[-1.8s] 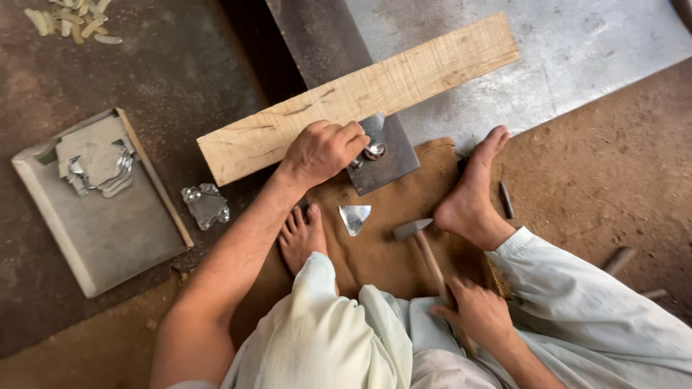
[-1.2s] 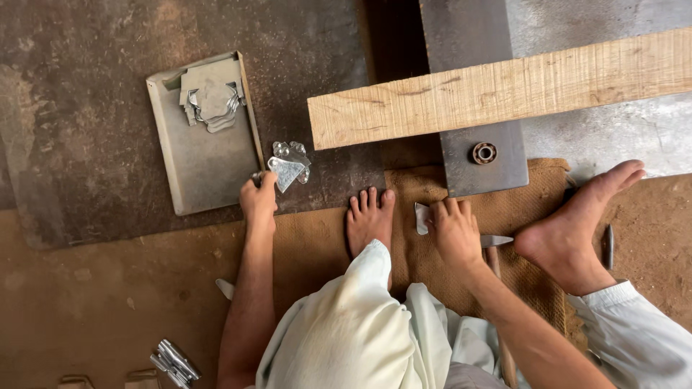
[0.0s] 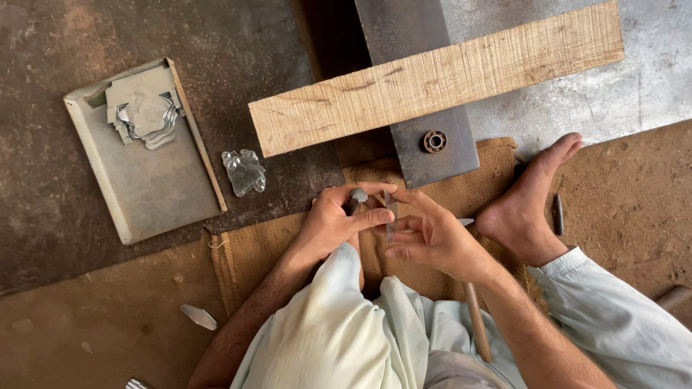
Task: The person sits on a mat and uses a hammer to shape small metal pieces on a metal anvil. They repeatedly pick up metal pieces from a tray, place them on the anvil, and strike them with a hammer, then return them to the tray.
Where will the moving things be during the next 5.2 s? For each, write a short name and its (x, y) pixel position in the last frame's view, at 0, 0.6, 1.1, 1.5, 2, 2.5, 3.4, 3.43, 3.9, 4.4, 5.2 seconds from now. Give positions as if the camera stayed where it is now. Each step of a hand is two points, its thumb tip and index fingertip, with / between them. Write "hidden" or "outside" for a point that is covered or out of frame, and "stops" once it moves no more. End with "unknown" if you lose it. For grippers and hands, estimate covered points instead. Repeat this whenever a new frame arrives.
wooden-handled hammer: (470, 290) (470, 290) (470, 290) (470, 290) (470, 290) (470, 290) (551, 181) (567, 178) (559, 162) (520, 215) (577, 214)
dark steel punch: (357, 199) (371, 164) (390, 122) (388, 125) (394, 126) (439, 117) (439, 119) (440, 115) (434, 112) (422, 105) (445, 132)
small triangular metal piece: (388, 216) (428, 165) (440, 115) (439, 120) (444, 122) (455, 131) stops
left hand: (390, 218)/(392, 190) (410, 168)/(402, 171) (424, 120)/(405, 125) (420, 124)/(401, 133) (426, 115)/(403, 124) (452, 136)/(454, 118) (456, 137)/(455, 121) (455, 135)/(452, 121) (454, 136)/(454, 124) (430, 111)/(436, 95) (459, 147)/(461, 128)
right hand: (395, 248)/(393, 190) (440, 178)/(444, 161) (450, 122)/(468, 105) (447, 124)/(464, 111) (441, 128)/(463, 115) (457, 175)/(477, 162) (552, 237)/(541, 248) (566, 244)/(550, 259) (550, 225)/(539, 244) (506, 239)/(505, 240) (549, 253)/(525, 249)

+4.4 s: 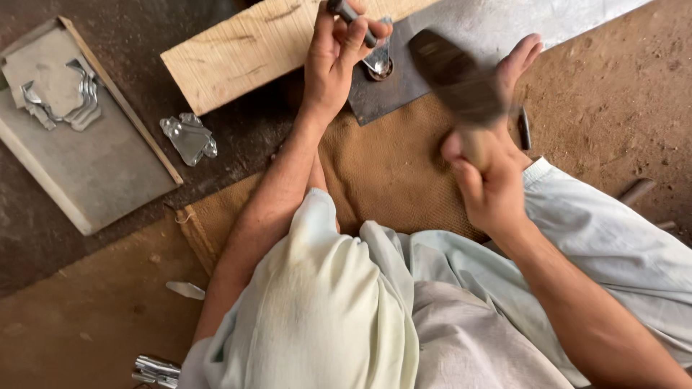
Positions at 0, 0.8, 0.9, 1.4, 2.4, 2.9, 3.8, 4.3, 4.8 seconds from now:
wooden-handled hammer: (470, 128) (519, 112) (469, 89) (442, 135) (448, 187) (426, 206) stops
dark steel punch: (353, 19) (384, 49) (379, 42) (361, 25) (352, 47) (265, 129) (192, 162) (231, 197) (231, 197)
small triangular metal piece: (377, 52) (377, 52) (377, 52) (377, 52) (377, 52) (293, 90) (183, 129) stops
ball bearing ring: (379, 69) (379, 69) (379, 69) (379, 69) (379, 69) (382, 43) (388, 172) stops
stack of cut metal sheets: (52, 84) (52, 84) (52, 84) (52, 84) (52, 84) (52, 84) (52, 84) (52, 84) (22, 68)
left hand: (361, 24)/(367, 4) (400, 62)/(401, 40) (398, 59)/(398, 38) (380, 43)/(382, 26) (365, 43)/(361, 35) (276, 105)/(271, 105) (201, 159)/(197, 161) (4, 97)/(46, 100) (5, 75)/(20, 103)
right hand: (459, 155)/(462, 158) (497, 160)/(477, 161) (489, 158)/(472, 148) (454, 173)/(457, 181) (448, 215)/(456, 226) (363, 53)/outside (376, 179)/(376, 162) (372, 185)/(368, 165) (370, 184)/(366, 173)

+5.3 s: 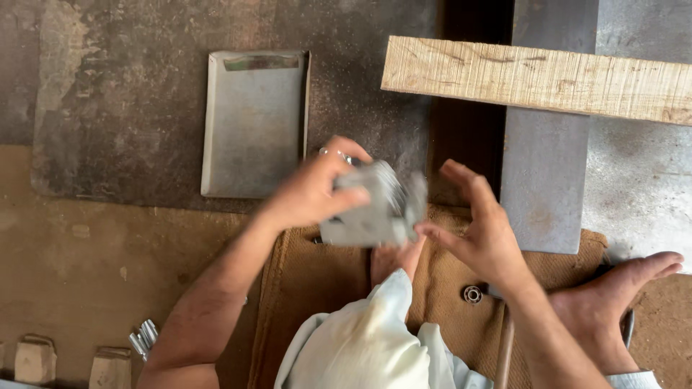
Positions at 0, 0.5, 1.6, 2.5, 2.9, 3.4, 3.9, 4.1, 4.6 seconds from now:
stack of cut metal sheets: (371, 205) (406, 226) (419, 155) (441, 161) stops
large cut metal sheet: hidden hidden hidden (544, 225) (540, 228) (549, 229) (539, 241) (550, 260) (525, 242)
left hand: (360, 197)/(358, 160) (424, 204)/(439, 148) (405, 148)/(398, 141) (541, 272)/(575, 198) (533, 269)/(561, 201) (550, 275)/(579, 201) (517, 216)/(493, 179) (433, 169)/(430, 160) (461, 191)/(454, 181)
right hand: (427, 236)/(445, 186) (436, 231)/(433, 222) (438, 177)/(449, 156) (555, 242)/(572, 206) (563, 245)/(560, 208) (568, 245)/(558, 215) (582, 266)/(574, 249) (565, 280)/(559, 277) (546, 282)/(546, 291)

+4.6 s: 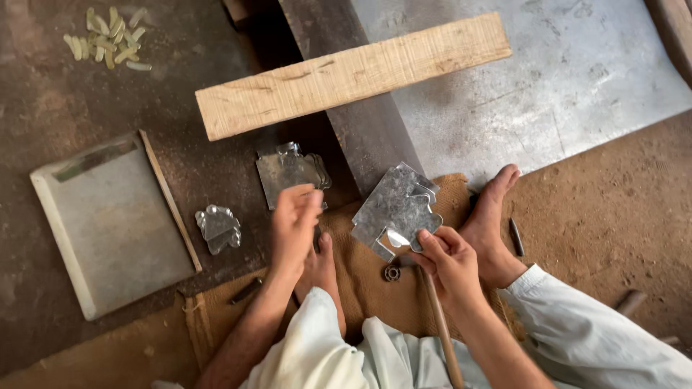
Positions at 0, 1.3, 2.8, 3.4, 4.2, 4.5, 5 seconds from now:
wooden-handled hammer: (436, 306) (416, 195) (423, 216) (410, 192) (433, 224) (431, 230) (435, 221)
large cut metal sheet: (396, 211) (357, 204) (361, 205) stops
left hand: (317, 196)/(312, 189) (366, 183)/(348, 174) (371, 190)/(347, 176) (371, 188)/(347, 171) (371, 189)/(346, 178) (373, 186)/(347, 176) (364, 192)/(342, 182)
right hand: (424, 235)/(429, 242) (428, 230)/(424, 196) (448, 259)/(447, 224) (435, 240)/(430, 205) (454, 267)/(456, 234) (455, 274)/(453, 241) (451, 266)/(452, 232)

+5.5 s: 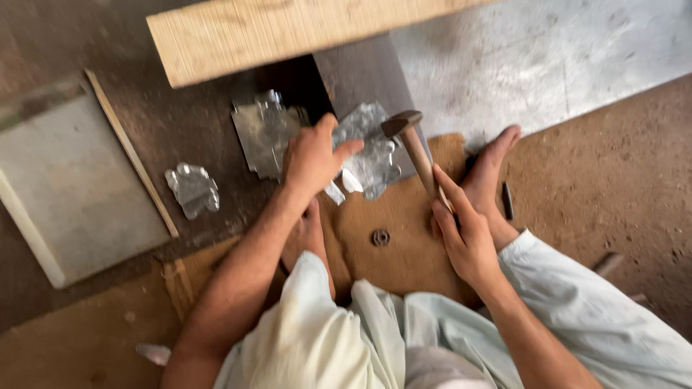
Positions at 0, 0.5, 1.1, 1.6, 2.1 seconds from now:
wooden-handled hammer: (422, 165) (427, 176) (411, 174) (438, 192) (442, 184)
large cut metal sheet: (360, 152) (361, 153) (360, 153) (356, 140) (357, 138)
left hand: (362, 144)/(335, 125) (361, 145)/(335, 130) (361, 140)/(334, 124) (357, 129)/(329, 111) (356, 128)/(328, 116)
right hand: (441, 214)/(441, 178) (440, 219)/(443, 182) (436, 224)/(436, 186) (445, 230)/(446, 194) (448, 228)/(450, 193)

